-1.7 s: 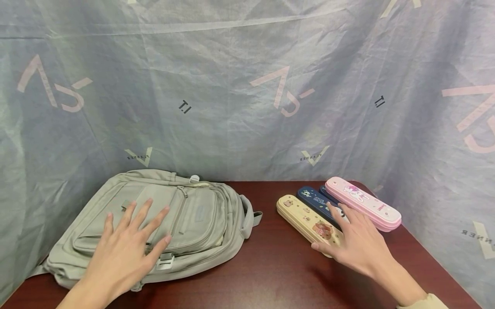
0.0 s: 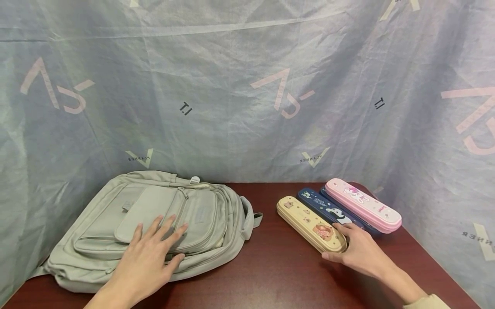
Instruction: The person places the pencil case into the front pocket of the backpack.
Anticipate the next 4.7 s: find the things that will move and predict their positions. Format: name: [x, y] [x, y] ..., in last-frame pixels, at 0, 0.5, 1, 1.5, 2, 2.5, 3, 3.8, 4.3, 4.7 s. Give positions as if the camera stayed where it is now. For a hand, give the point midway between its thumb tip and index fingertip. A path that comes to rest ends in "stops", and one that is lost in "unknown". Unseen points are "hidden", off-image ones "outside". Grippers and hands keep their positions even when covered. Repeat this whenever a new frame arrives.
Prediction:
yellow cartoon pencil case: [312, 226] [311, 227] [310, 229] [308, 231] [306, 235] [305, 239] stops
left hand: [187, 242] [186, 241] [186, 240] [182, 250] [183, 254] [188, 240] [187, 230] [181, 235] [185, 234] [189, 235]
right hand: [328, 241] [327, 241] [328, 244] [328, 246] [329, 250] stops

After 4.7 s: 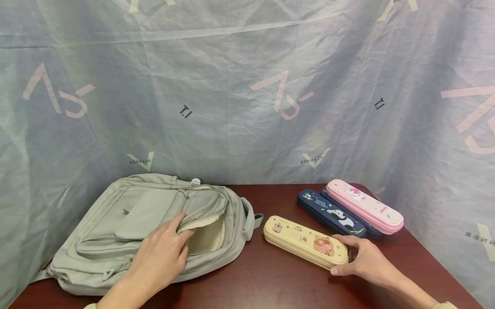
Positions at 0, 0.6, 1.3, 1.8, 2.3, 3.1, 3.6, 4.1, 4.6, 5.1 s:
yellow cartoon pencil case: [306, 241] [306, 241] [307, 240] [309, 239] [311, 240] [308, 232] [302, 225] [295, 222] [289, 218] [282, 217]
left hand: [190, 237] [186, 238] [185, 238] [182, 236] [181, 233] [180, 221] [175, 220] [172, 213] [168, 210] [165, 209]
right hand: [331, 253] [331, 253] [333, 247] [337, 244] [340, 243] [340, 232] [332, 225] [324, 220] [317, 216] [310, 214]

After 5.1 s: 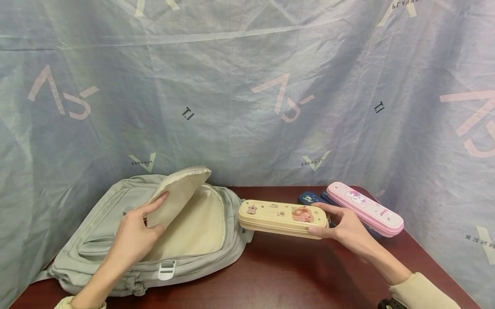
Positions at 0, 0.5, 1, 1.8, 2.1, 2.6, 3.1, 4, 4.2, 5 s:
yellow cartoon pencil case: [283, 218] [275, 214] [264, 210] [235, 206] [225, 205] [213, 203] [202, 203] [183, 205] [181, 205] [176, 207]
left hand: [166, 209] [159, 205] [153, 204] [144, 208] [142, 208] [137, 206] [134, 204] stops
right hand: [311, 215] [304, 211] [290, 209] [261, 205] [251, 203] [239, 200] [227, 198] [208, 198] [206, 197] [198, 200]

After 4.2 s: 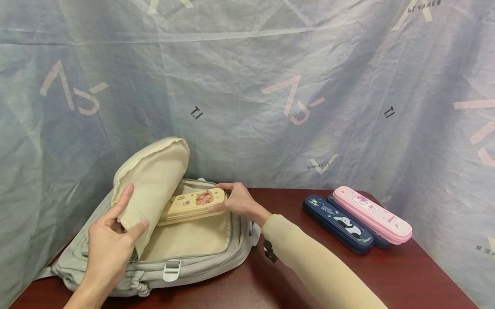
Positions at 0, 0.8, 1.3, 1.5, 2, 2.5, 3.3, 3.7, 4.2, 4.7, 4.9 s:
right hand: [212, 197] [204, 200] [207, 203] [206, 203] [206, 203] [207, 204] [207, 205] [207, 207] [216, 206] [242, 217] [262, 222]

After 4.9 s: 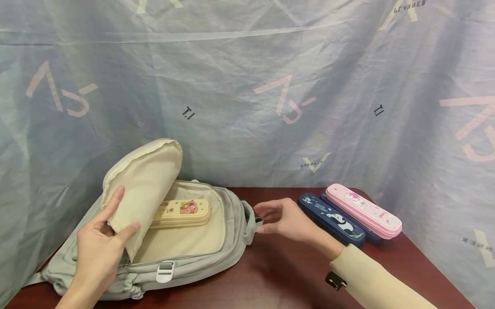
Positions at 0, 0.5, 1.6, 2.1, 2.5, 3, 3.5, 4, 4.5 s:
navy panda pencil case: [331, 218] [331, 218] [331, 218] [331, 218] [331, 220] [331, 220] [327, 225] [325, 227] [319, 233]
right hand: [256, 220] [299, 234] [353, 239] [353, 237] [354, 235] [352, 235] [351, 239] [350, 240] [349, 243]

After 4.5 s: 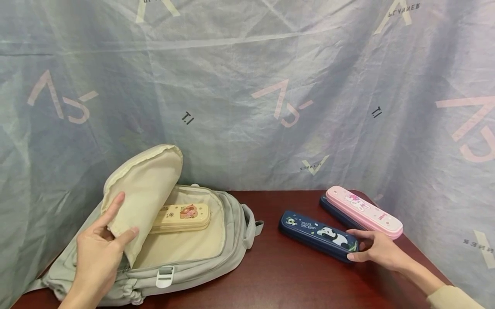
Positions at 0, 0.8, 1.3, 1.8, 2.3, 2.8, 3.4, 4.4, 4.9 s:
navy panda pencil case: [319, 235] [317, 238] [315, 242] [315, 242] [315, 242] [313, 242] [312, 240] [300, 231] [291, 227]
right hand: [350, 245] [348, 246] [347, 245] [346, 245] [344, 245] [343, 244] [341, 240] [333, 231] [323, 227]

